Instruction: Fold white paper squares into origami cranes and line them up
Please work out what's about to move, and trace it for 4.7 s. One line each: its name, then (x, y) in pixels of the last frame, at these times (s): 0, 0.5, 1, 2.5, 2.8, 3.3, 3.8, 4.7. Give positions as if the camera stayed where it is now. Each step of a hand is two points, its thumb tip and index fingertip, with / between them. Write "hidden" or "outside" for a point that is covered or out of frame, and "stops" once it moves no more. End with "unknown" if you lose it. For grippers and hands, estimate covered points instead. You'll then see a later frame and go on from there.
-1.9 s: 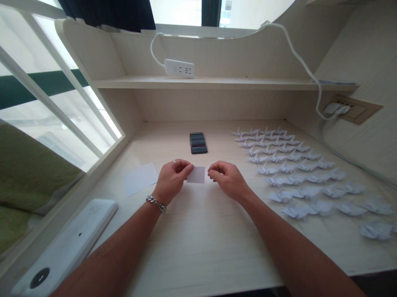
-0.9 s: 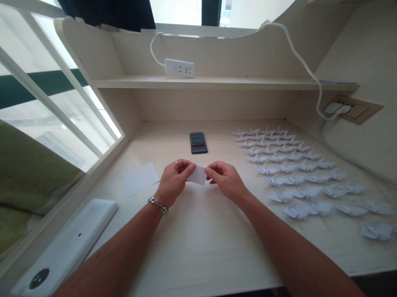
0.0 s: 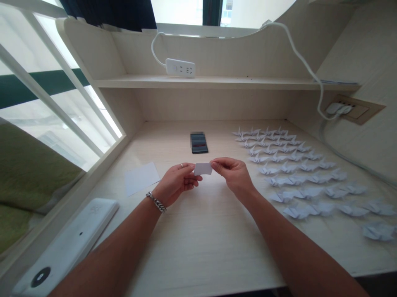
small folded white paper: (203, 169) (201, 170) (203, 174) (202, 181) (201, 182) (200, 180) (200, 184) (201, 178)
left hand: (198, 166)/(197, 170) (198, 166)/(193, 163) (203, 175)/(201, 173) (203, 176)/(200, 174) (203, 177)/(200, 175) (198, 176)/(199, 172) (198, 177)/(198, 176) (199, 169)/(198, 165)
right hand: (211, 164)/(210, 163) (209, 167)/(208, 166) (206, 172)/(207, 164) (202, 176)/(203, 174) (201, 177)/(203, 179) (203, 177)/(201, 171) (205, 179)/(201, 174) (204, 172)/(202, 170)

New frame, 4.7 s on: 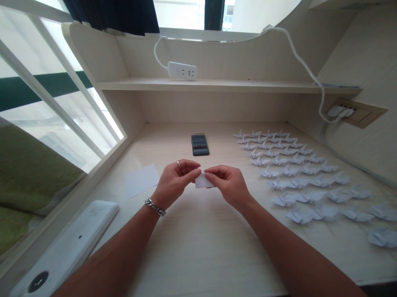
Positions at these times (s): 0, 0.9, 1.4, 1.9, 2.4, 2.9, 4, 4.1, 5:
left hand: (201, 172)/(199, 168) (203, 173)/(197, 168) (204, 173)/(198, 169) (202, 170)/(200, 166) (205, 175)/(200, 171) (202, 170)/(199, 165) (206, 174)/(198, 168) (205, 173)/(196, 167) (201, 170)/(192, 163)
right hand: (205, 175)/(204, 173) (205, 176)/(203, 174) (203, 177)/(203, 176) (204, 176)/(205, 175) (202, 179)/(204, 178) (203, 176)/(204, 179) stops

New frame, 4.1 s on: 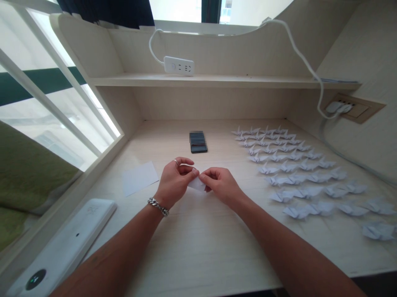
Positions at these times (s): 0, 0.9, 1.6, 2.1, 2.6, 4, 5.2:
small folded white paper: (197, 183) (194, 175) (195, 175) (198, 180) (188, 169) (197, 168) (198, 178)
left hand: (202, 170)/(193, 164) (198, 167)/(189, 160) (195, 162)/(189, 154) (202, 169)/(198, 173) (191, 161)/(187, 164) (203, 171)/(199, 175) (202, 172)/(199, 172)
right hand: (199, 176)/(201, 182) (202, 174)/(201, 179) (202, 173)/(203, 178) (203, 174)/(202, 178) (206, 179)/(206, 182) (203, 169)/(203, 172) (202, 174)/(205, 174)

